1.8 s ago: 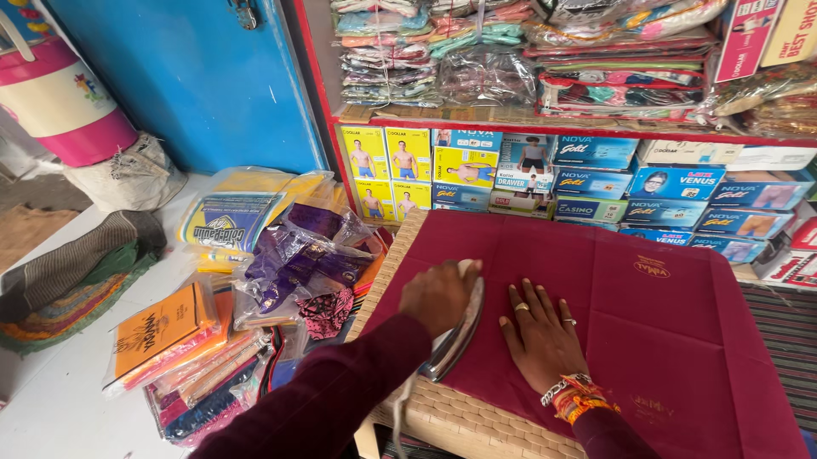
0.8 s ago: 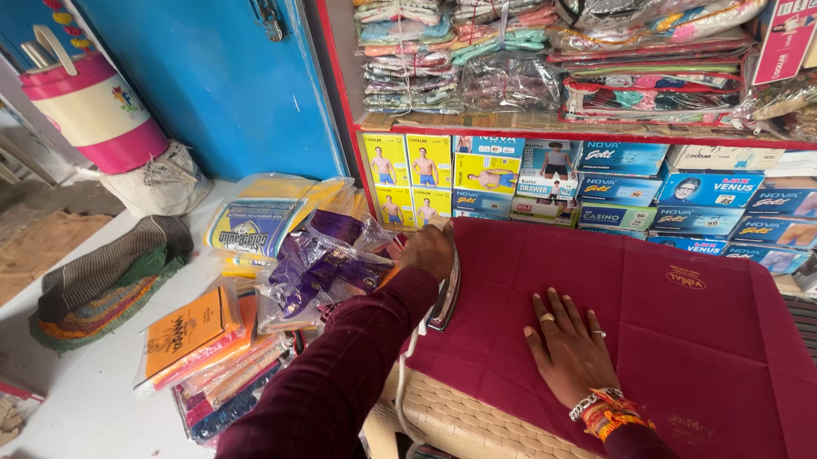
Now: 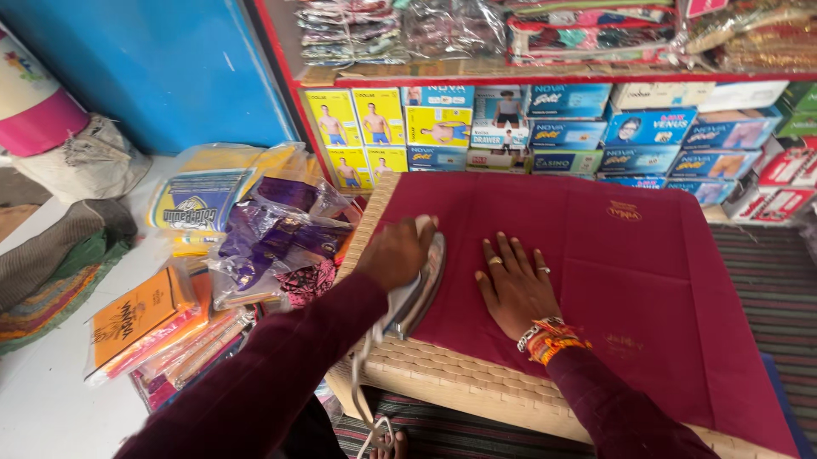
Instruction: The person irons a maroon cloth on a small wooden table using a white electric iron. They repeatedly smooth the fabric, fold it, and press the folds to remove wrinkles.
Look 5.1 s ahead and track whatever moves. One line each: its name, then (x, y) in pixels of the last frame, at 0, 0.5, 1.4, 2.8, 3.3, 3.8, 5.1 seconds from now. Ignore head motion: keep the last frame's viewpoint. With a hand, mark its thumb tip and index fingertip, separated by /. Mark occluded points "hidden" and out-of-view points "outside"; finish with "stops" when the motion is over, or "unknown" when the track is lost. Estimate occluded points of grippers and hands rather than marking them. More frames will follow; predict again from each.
white electric iron: (416, 283) (437, 248) (381, 221) (428, 236) (426, 274) (406, 258) (398, 267)
maroon cloth: (562, 283) (562, 283) (557, 279) (543, 300) stops
left hand: (431, 232)/(413, 228) (454, 189)/(431, 204) (379, 168)/(364, 188) (442, 197)/(437, 181) (451, 223)/(423, 222) (423, 220)/(412, 206) (411, 215)/(386, 216)
right hand: (481, 275)/(489, 241) (480, 275)/(489, 240) (438, 267)/(454, 226) (465, 249)/(480, 217) (470, 253)/(477, 220) (477, 254)/(483, 225) (470, 266)/(480, 232)

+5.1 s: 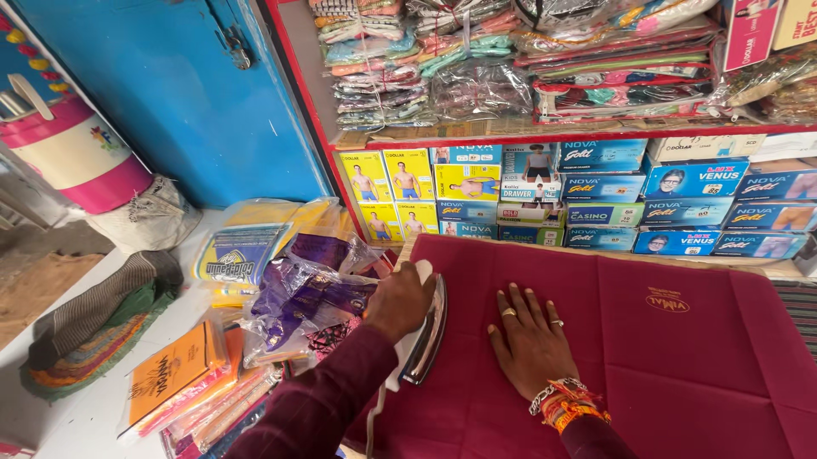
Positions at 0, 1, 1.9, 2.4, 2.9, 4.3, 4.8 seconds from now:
white electric iron: (420, 326) (461, 309) (430, 293) (466, 284) (491, 280) (495, 290) (501, 298)
left hand: (434, 274)/(409, 273) (480, 260)/(455, 254) (433, 245)/(417, 246) (458, 221)/(425, 221) (497, 229)/(469, 233) (503, 236)/(480, 241) (511, 248)/(488, 248)
right hand: (493, 328)/(504, 292) (504, 315)/(511, 283) (521, 268)/(518, 243) (460, 324)/(489, 258) (487, 315)/(521, 258) (496, 315)/(531, 273) (503, 323)/(527, 267)

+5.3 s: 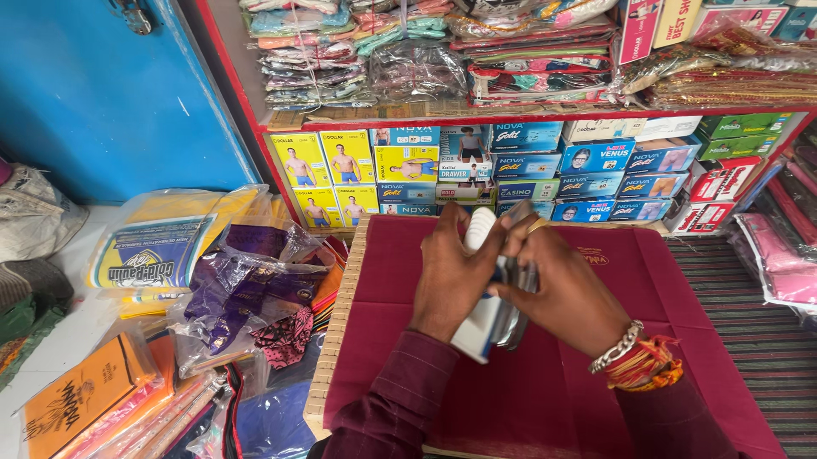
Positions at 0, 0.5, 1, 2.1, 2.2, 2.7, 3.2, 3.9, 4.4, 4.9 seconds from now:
white electric iron: (495, 280) (461, 308) (462, 315) (392, 273) (386, 268) (382, 263) (395, 279) (425, 323) (435, 344) (438, 355)
maroon cloth: (536, 337) (536, 337) (536, 337) (536, 337) (536, 337) (534, 319) (518, 314) stops
left hand: (501, 226)/(475, 227) (482, 261)/(449, 236) (480, 263)/(449, 250) (399, 220)/(369, 221) (389, 217)/(363, 226) (386, 209)/(357, 219) (408, 232)/(376, 234) (441, 273)/(414, 274) (454, 300)/(423, 302) (458, 304)/(431, 298)
right hand: (495, 293)/(517, 254) (556, 235)/(566, 224) (504, 272)/(513, 239) (432, 322)/(446, 279) (432, 319)/(446, 278) (433, 324)/(439, 280) (420, 294)/(430, 258) (527, 325)/(533, 282) (542, 329)/(532, 292) (534, 325)/(527, 289)

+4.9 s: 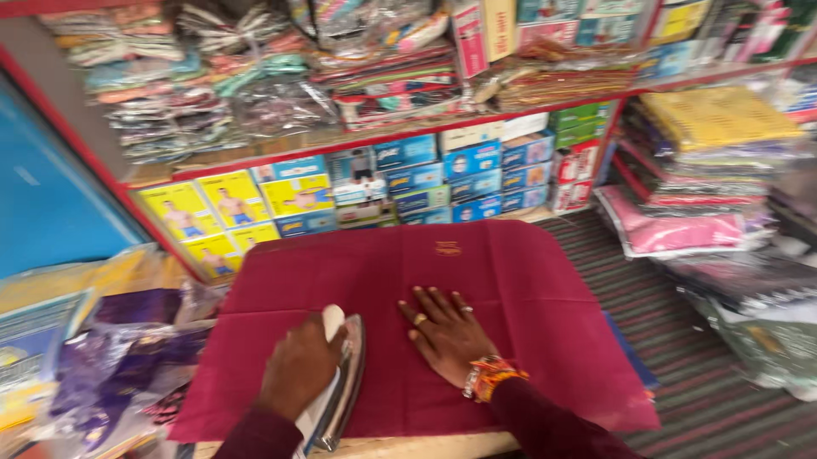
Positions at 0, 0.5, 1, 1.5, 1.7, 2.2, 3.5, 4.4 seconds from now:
white electric iron: (332, 382) (353, 375) (387, 352) (361, 366) (318, 371) (327, 395) (371, 338) (338, 365)
left hand: (342, 328)/(318, 328) (364, 321)/(345, 325) (405, 300)/(383, 303) (393, 333)/(373, 319) (347, 348)/(333, 339) (356, 394)/(347, 378) (390, 291)/(365, 303) (361, 323)/(333, 324)
right hand: (411, 330)/(403, 298) (414, 331)/(411, 296) (425, 321)/(423, 291) (442, 321)/(428, 285) (443, 320)/(429, 285) (418, 324)/(423, 294) (424, 321)/(427, 291) (419, 325)/(421, 299)

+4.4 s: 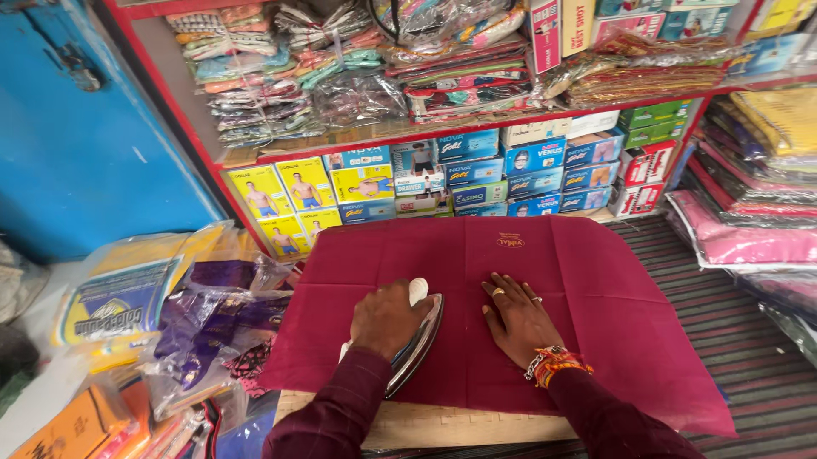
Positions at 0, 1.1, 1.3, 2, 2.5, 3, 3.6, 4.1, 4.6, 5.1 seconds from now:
white electric iron: (411, 337) (351, 281) (341, 284) (375, 318) (387, 294) (392, 273) (424, 268) (437, 275) (444, 306) (436, 318)
left hand: (435, 299)/(406, 299) (356, 242)/(331, 259) (347, 244)/(320, 259) (386, 276)/(361, 276) (398, 254)/(376, 252) (405, 235)/(384, 235) (437, 229)/(419, 228) (452, 237)/(433, 232) (459, 266)/(441, 260) (452, 280)/(433, 271)
right hand: (487, 308)/(488, 284) (408, 333)/(410, 293) (400, 341)/(404, 299) (473, 296)/(484, 263) (475, 299)/(491, 268) (476, 300)/(492, 270) (475, 299)/(489, 266) (476, 297)/(490, 266) stops

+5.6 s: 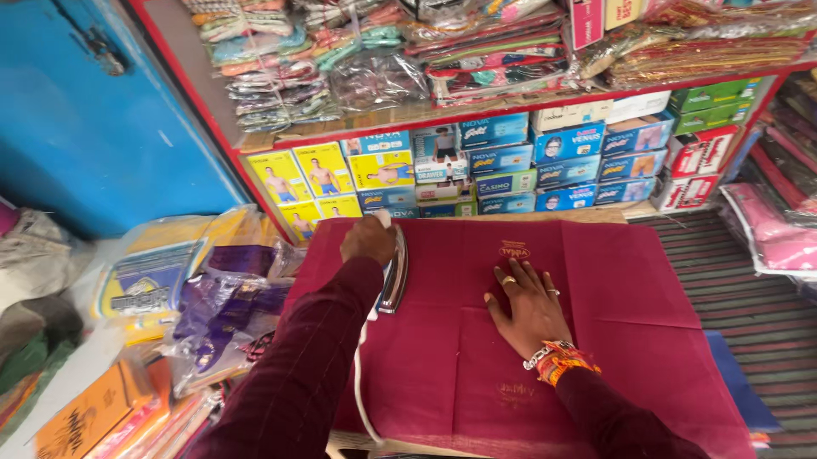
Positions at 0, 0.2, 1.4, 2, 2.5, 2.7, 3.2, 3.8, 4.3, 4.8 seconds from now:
white electric iron: (386, 265) (389, 320) (386, 327) (369, 278) (390, 314) (403, 321) (418, 300) (443, 304) (453, 292) (475, 288)
maroon cloth: (483, 315) (483, 315) (483, 315) (463, 291) stops
left hand: (396, 226)/(374, 228) (403, 274)/(380, 266) (402, 286)/(381, 282) (371, 238)/(350, 248) (403, 275)/(385, 276) (415, 280)/(393, 280) (434, 256)/(408, 253) (467, 263)/(442, 262) (491, 265)/(457, 264) (511, 272)/(480, 258)
right hand: (490, 297)/(502, 266) (488, 295)/(500, 265) (466, 326)/(470, 282) (416, 324)/(422, 281) (495, 294)/(500, 262) (532, 310)/(536, 274) (548, 319)/(558, 283) (553, 319)/(557, 295) (559, 313)/(562, 292) (570, 312)/(574, 281)

